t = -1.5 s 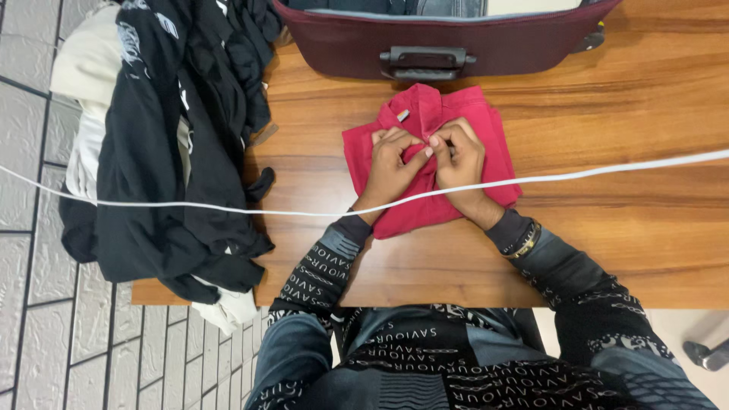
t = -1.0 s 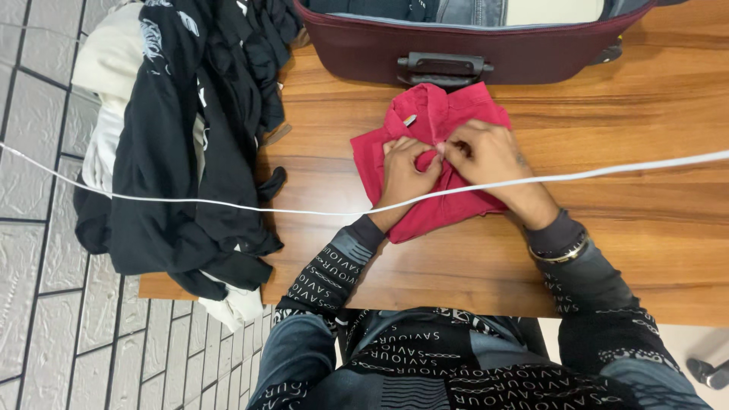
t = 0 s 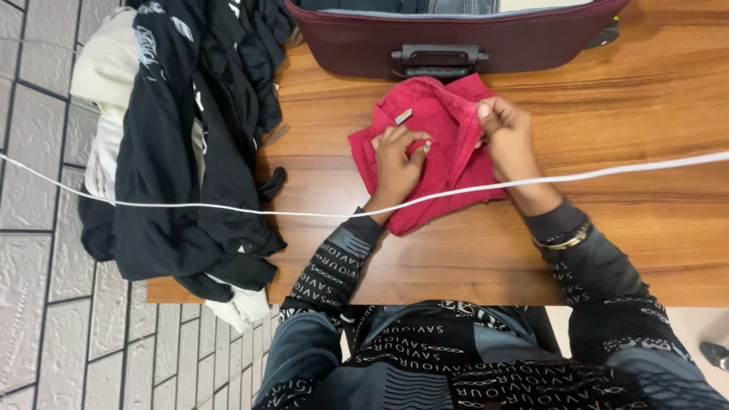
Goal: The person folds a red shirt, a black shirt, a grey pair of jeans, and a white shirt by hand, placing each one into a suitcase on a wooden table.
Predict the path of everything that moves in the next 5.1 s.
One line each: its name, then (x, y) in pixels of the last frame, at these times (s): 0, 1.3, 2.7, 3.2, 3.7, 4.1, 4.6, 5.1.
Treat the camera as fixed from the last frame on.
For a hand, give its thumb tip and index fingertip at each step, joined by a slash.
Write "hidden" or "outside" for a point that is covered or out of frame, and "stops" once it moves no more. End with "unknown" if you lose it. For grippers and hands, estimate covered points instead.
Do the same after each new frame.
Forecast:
red button-up shirt: (437, 157) (428, 145) (437, 185) (433, 184) (437, 185) stops
left hand: (429, 145)/(429, 140) (434, 155)/(430, 150) (408, 138)/(405, 126) (392, 132)/(398, 123) (431, 166)/(426, 153) (440, 159)/(415, 150) (426, 161)/(415, 142) (428, 160)/(422, 149)
right hand: (476, 104)/(469, 116) (431, 166)/(446, 159) (414, 122)/(415, 123) (422, 113)/(420, 119) (448, 99)/(439, 95) (446, 156)/(462, 148) (431, 157)/(440, 152) (439, 149)/(442, 150)

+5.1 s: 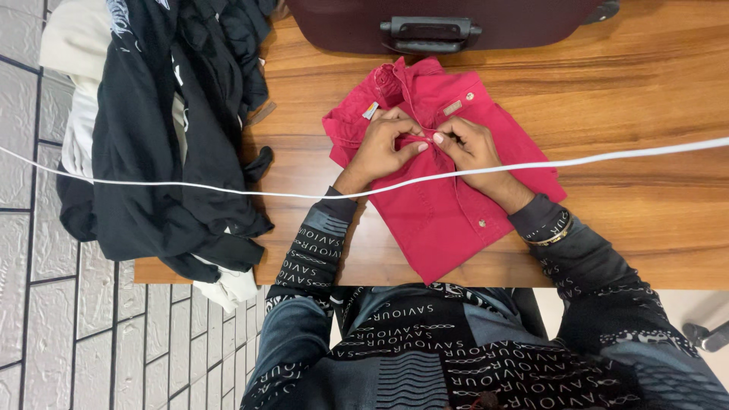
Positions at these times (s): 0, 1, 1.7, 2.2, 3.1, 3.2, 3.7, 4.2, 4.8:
red button-up shirt: (435, 169) (442, 162) (426, 148) (429, 148) (435, 145) (435, 145) (438, 143) (477, 170) (435, 167)
left hand: (425, 148)/(419, 136) (452, 173)/(446, 160) (424, 141)/(421, 138) (428, 139)/(423, 137) (422, 139)/(425, 133) (419, 140)/(423, 135) (446, 163)/(445, 133) (497, 110)/(516, 71) (402, 141)/(409, 111)
right hand: (437, 136)/(440, 137) (451, 110)/(455, 118) (422, 137)/(434, 133) (436, 126)/(442, 134) (466, 105)/(463, 120) (465, 106)/(463, 121) (473, 101)/(470, 114) outside (415, 115)/(416, 112)

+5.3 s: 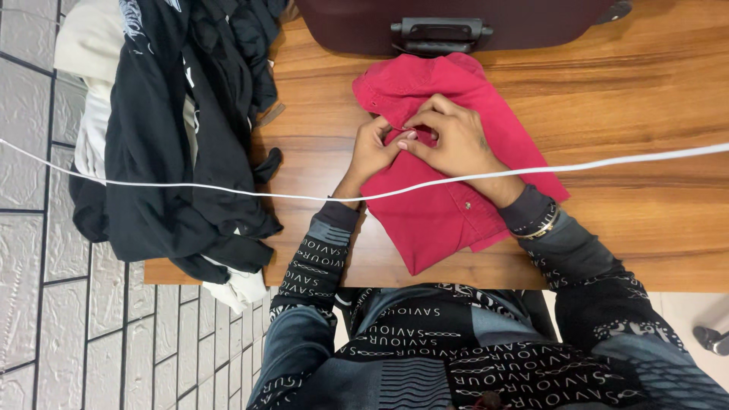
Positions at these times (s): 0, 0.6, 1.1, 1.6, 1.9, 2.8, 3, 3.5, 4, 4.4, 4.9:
red button-up shirt: (444, 173) (436, 170) (439, 167) (440, 168) (438, 171) (439, 167) (442, 167) (443, 170) (446, 160) (446, 158) (458, 156)
left hand: (411, 138)/(412, 119) (402, 132)/(401, 127) (407, 134)/(407, 128) (408, 134)/(408, 135) (410, 132)/(407, 137) (393, 151)/(409, 133) (434, 166)/(433, 155) (430, 147)/(427, 138) (427, 147)/(424, 141) (422, 149)/(427, 126) (457, 159)/(451, 158)
right hand: (401, 146)/(410, 125) (410, 123)/(417, 122) (421, 120)/(418, 123) (408, 121)/(414, 125) (413, 117)/(418, 125) (422, 114)/(423, 115) (431, 102)/(436, 103) (425, 148)/(436, 140) (458, 122)/(456, 126) (457, 115)/(455, 122) (467, 84)/(461, 84)

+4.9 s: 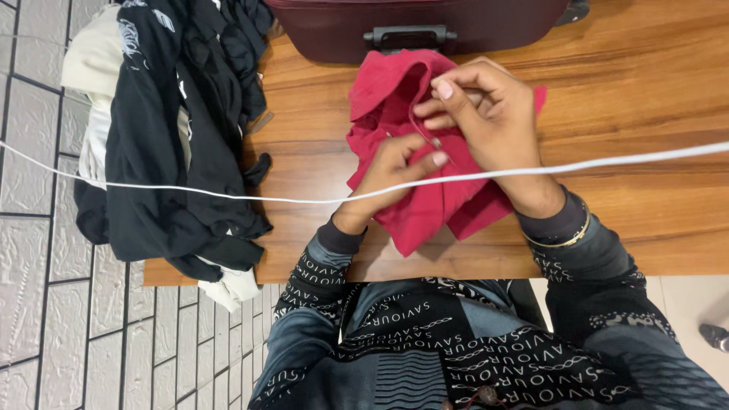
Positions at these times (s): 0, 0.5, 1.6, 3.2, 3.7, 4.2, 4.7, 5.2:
red button-up shirt: (442, 157) (427, 161) (424, 154) (456, 130) (422, 119) (484, 147) (474, 195) (470, 196)
left hand: (442, 160)/(438, 160) (406, 141)/(404, 128) (411, 144)/(408, 139) (388, 176)/(396, 140) (221, 101)/(228, 100) (283, 188)/(283, 196) (288, 180)/(270, 175) (391, 152)/(384, 139)
right hand: (445, 87)/(440, 88) (404, 145)/(402, 129) (418, 134)/(419, 139) outside/(574, 8) unknown

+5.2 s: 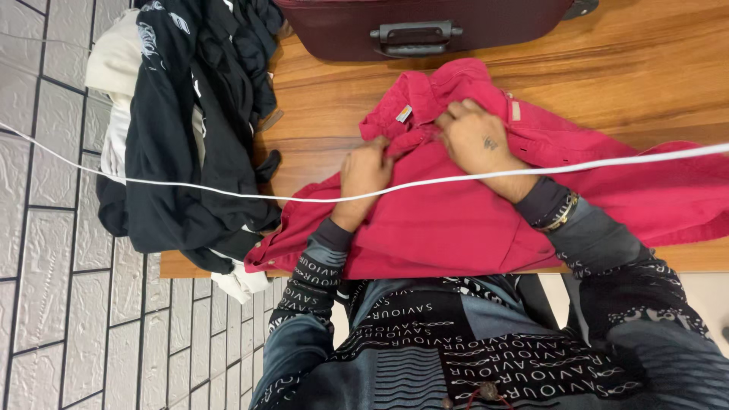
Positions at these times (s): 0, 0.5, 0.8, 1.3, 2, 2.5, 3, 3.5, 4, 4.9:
red button-up shirt: (473, 194) (469, 159) (471, 182) (470, 184) (471, 190) (477, 185) (482, 201) (480, 186) (493, 197) (484, 244)
left hand: (393, 152)/(387, 140) (238, 115)/(236, 111) (366, 198)/(375, 182) (466, 225)/(472, 194) (470, 221)/(455, 175) (408, 181)/(396, 151) (337, 164)/(318, 155) (433, 191)/(458, 164) (303, 107)/(296, 50) (439, 58)/(434, 61)
right hand: (436, 138)/(440, 123) outside (574, 149)/(561, 165) (367, 136)/(379, 74) (476, 129)/(484, 82) (548, 174)/(531, 156) (608, 79)/(615, 85) outside (665, 13)/outside (447, 186)/(430, 161)

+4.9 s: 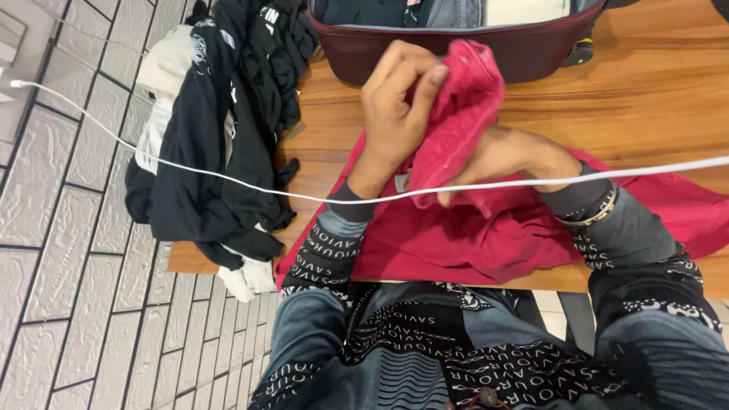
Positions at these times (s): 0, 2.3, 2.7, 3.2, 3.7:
red button-up shirt: (467, 199) (137, 71) (145, 78) (155, 82) (155, 82)
left hand: (438, 71)/(434, 74) (183, 130)/(156, 93) (197, 129)/(169, 99) (375, 144)/(350, 115) (403, 96)/(393, 64)
right hand: (442, 188)/(428, 165) outside (207, 47)/(204, 13) (350, 124)/(342, 102) outside

